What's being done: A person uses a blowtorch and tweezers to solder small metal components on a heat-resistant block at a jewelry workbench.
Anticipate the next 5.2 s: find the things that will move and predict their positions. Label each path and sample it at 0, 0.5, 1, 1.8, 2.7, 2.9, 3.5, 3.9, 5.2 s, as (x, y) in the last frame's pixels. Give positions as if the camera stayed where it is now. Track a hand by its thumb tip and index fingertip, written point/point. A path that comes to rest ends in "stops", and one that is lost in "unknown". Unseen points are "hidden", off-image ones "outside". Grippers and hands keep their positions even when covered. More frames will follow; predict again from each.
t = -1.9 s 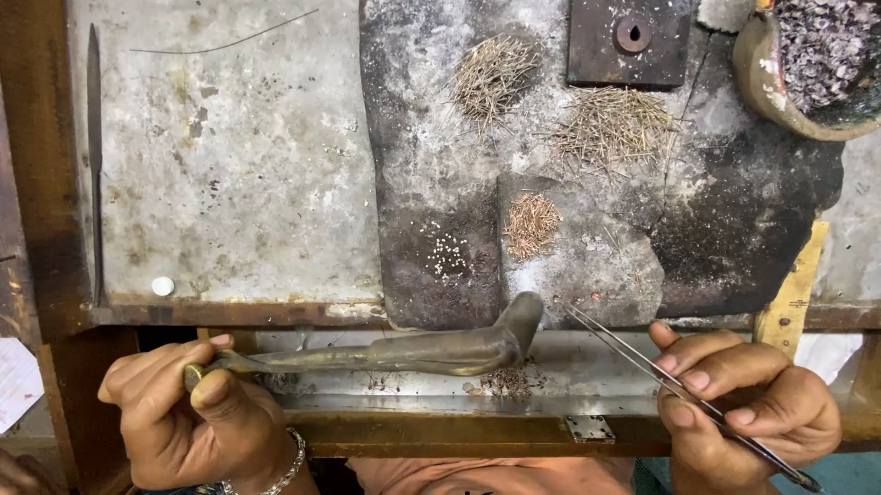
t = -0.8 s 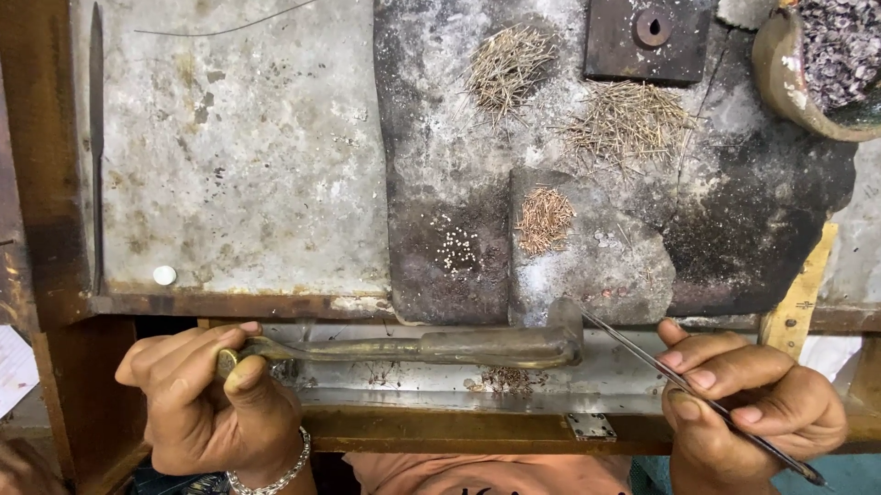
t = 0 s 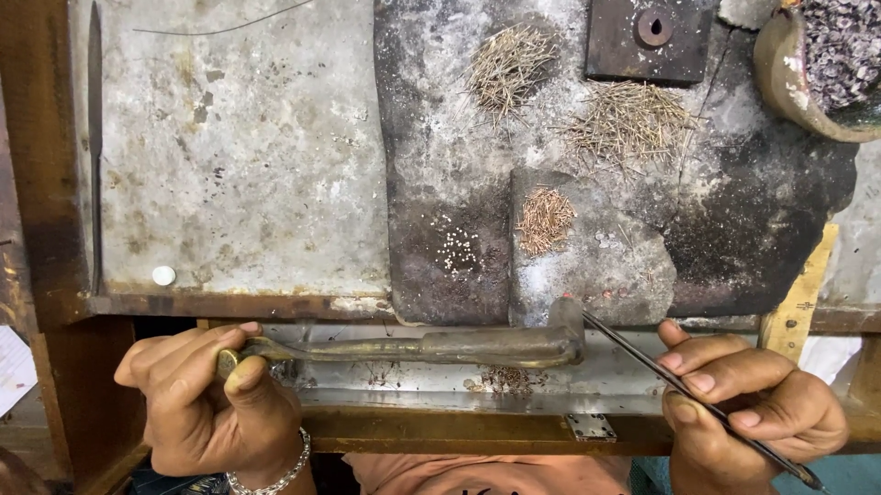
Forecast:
brass blowtorch: (406, 349) (386, 347) (383, 345) (389, 344) (385, 324) (364, 329) (382, 342) (379, 340) (411, 331)
long steel tweezers: (702, 399) (696, 395) (694, 396) (696, 403) (696, 406) (714, 424) (790, 432) (753, 429) (748, 405)
left hand: (247, 364)/(236, 349) (222, 367)/(209, 353) (215, 366)/(203, 352) (228, 364)/(215, 351) (211, 363)/(196, 343) (149, 391)/(137, 363) (197, 353)/(180, 341) (195, 342)/(188, 327) (242, 360)/(228, 339)
right hand: (682, 412)/(738, 424) (681, 413)/(740, 425) (684, 413)/(740, 423) (683, 411)/(743, 422) (681, 416)/(738, 424) (684, 423)/(743, 437) (769, 431)/(835, 462) (727, 438)/(793, 465) (730, 409)/(794, 430)

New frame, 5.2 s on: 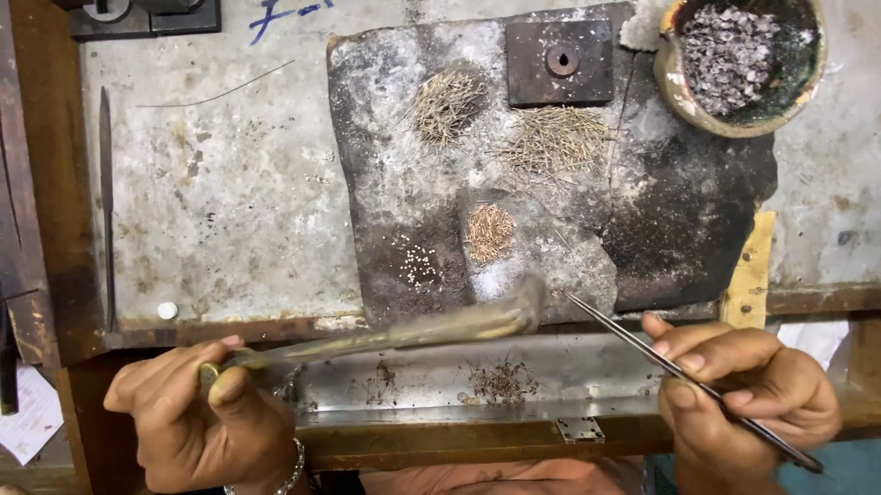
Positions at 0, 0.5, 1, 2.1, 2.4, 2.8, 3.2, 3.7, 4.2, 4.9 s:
brass blowtorch: (383, 340) (389, 356) (387, 364) (395, 364) (387, 363) (395, 361) (396, 361) (397, 361) (387, 371) (389, 372)
long steel tweezers: (695, 384) (677, 371) stops
left hand: (228, 370)/(219, 356) (240, 376)/(233, 366) (232, 388)/(227, 372) (241, 376)/(235, 362) (233, 377)/(226, 364) (243, 373)/(237, 361) (245, 371)/(238, 361) (246, 372)/(240, 359) (230, 383)/(224, 362) (236, 387)/(223, 371)
right hand: (682, 390)/(734, 402) (664, 374)/(711, 393) (670, 381)/(713, 389) (660, 386)/(705, 392) (662, 385)/(708, 390) (662, 385)/(708, 391) (664, 384)/(708, 389) (662, 385)/(706, 389) (666, 386)/(708, 387) (664, 390)/(708, 395)

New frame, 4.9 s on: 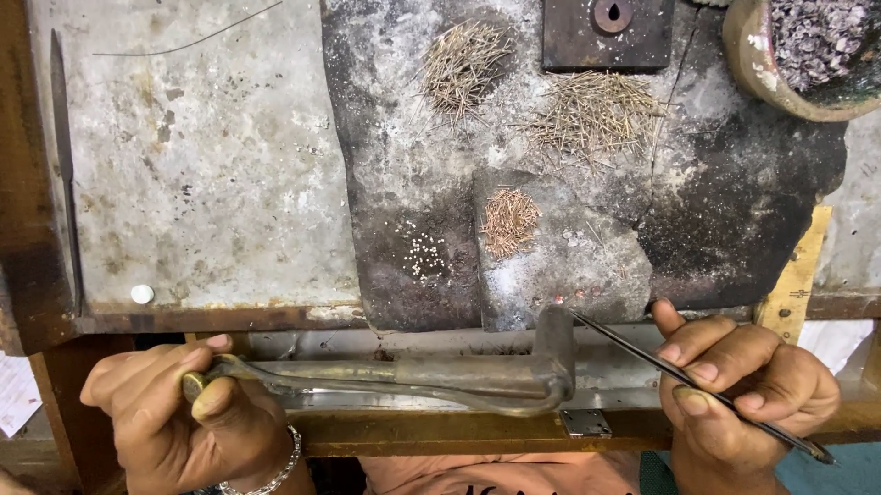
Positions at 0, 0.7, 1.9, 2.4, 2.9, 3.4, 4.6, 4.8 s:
left hand: (213, 398)/(202, 371) (226, 387)/(218, 360) (215, 389)/(209, 368) (224, 385)/(217, 359) (216, 390)/(209, 362) (213, 388)/(205, 363) (206, 390)/(201, 362) (196, 392)/(190, 366)

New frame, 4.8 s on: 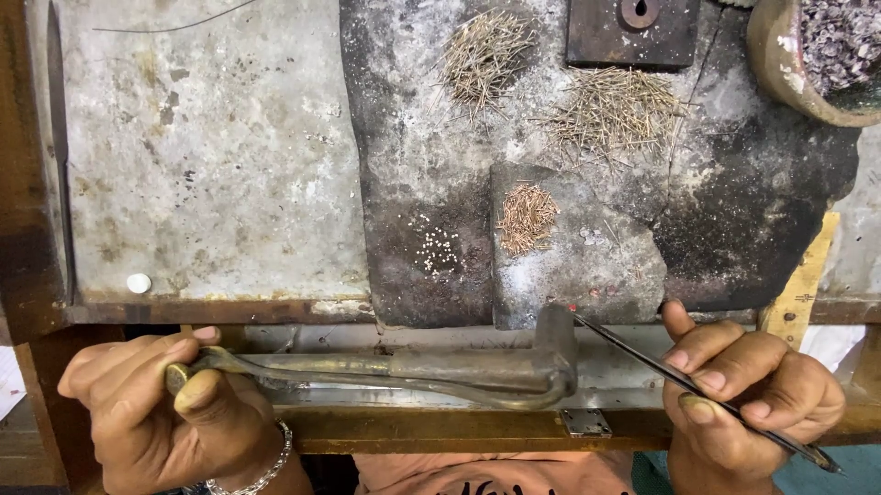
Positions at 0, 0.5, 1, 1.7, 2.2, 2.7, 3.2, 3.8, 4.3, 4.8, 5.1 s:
brass blowtorch: (381, 370) (396, 366) (403, 364) (391, 365) (379, 365) (376, 367) (373, 366) (381, 351) stops
long steel tweezers: (709, 395) (713, 388) (714, 389) (713, 388) (710, 388) (711, 390) (713, 388) (786, 410) (786, 362) (780, 380) (713, 407)
left hand: (201, 385)/(192, 357) (215, 376)/(208, 356) (223, 371)/(218, 352) (211, 381)/(203, 353) (205, 379)/(196, 355) (198, 383)/(188, 353) (192, 380)/(184, 359) (197, 369)/(202, 344) (203, 363)/(204, 340) (203, 377)/(199, 353) (198, 366)/(204, 344)
right hand: (697, 406)/(751, 417) (705, 397)/(759, 409) (704, 399)/(756, 407) (705, 397)/(756, 407) (699, 404)/(756, 408) (701, 396)/(755, 406) (704, 398)/(763, 405) (789, 416)/(844, 432) (787, 360)/(834, 357) (781, 401)/(842, 393) (705, 437)/(788, 481)

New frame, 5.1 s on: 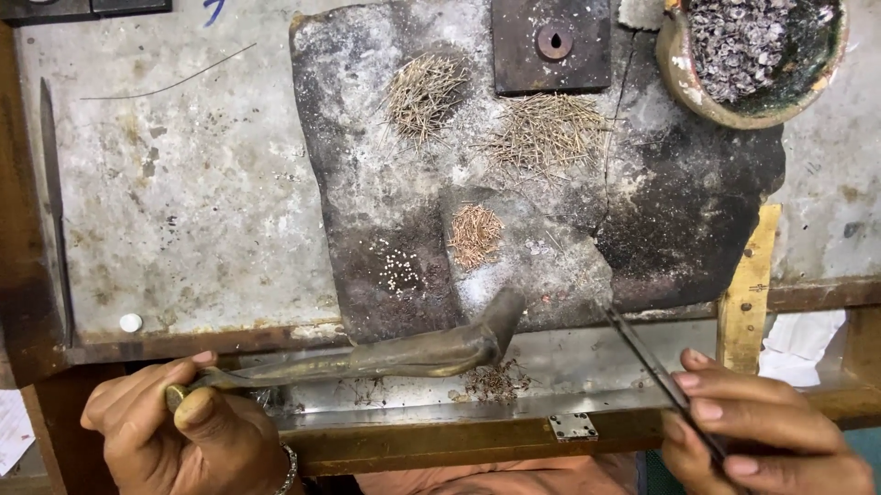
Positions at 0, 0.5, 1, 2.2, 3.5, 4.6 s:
brass blowtorch: (355, 360) (356, 362) (353, 362) (386, 361) (360, 345) (320, 322)
long steel tweezers: (673, 396) (677, 393) (744, 388) (721, 388) (660, 429) (622, 424)
left hand: (180, 389)/(189, 370) (184, 385)/(186, 371) (181, 389)/(185, 378) (227, 389)/(215, 375) (188, 386)/(186, 376) (151, 405)/(146, 393)
right hand: (670, 426)/(743, 460) (680, 425)/(734, 437) (746, 399)/(794, 397) (707, 397)/(756, 401) (664, 459)/(706, 438) (595, 428)/(611, 426)

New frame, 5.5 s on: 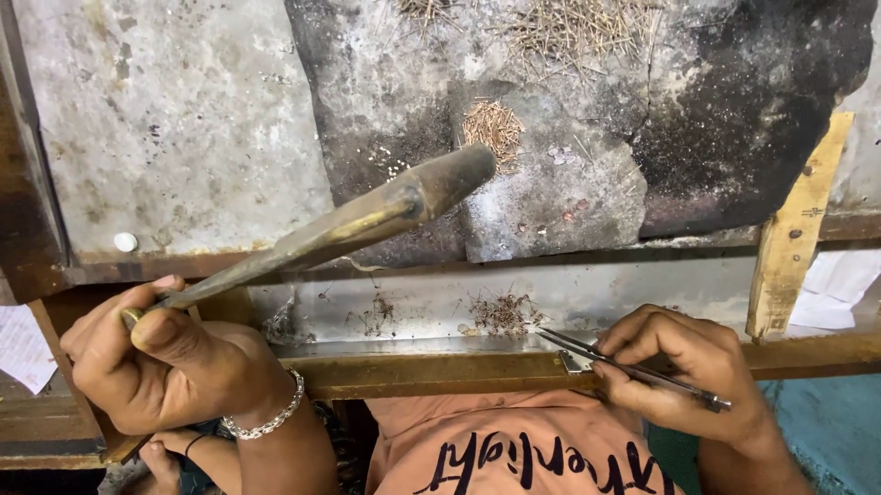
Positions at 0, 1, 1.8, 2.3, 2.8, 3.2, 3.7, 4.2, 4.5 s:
brass blowtorch: (319, 239) (349, 270) (343, 270) (345, 261) (359, 261) stops
long steel tweezers: (630, 367) (738, 304) (669, 287) (723, 278) (774, 250) (781, 223) (791, 216) (779, 261) (785, 259)
left hand: (144, 324)/(143, 313) (163, 306)/(171, 294) (155, 307)/(163, 295) (164, 304)/(164, 292) (183, 300)/(182, 284) (183, 300)/(177, 286) (183, 300)/(181, 288) (195, 300)/(182, 286) (188, 302)/(177, 286)
right hand: (600, 372)/(623, 364) (716, 312)/(802, 316) (643, 317)/(720, 298) (698, 296)/(726, 278) (778, 245)/(832, 248) (779, 222)/(843, 221) (767, 220)/(842, 220) (745, 264)/(829, 265) (748, 271)/(823, 266)

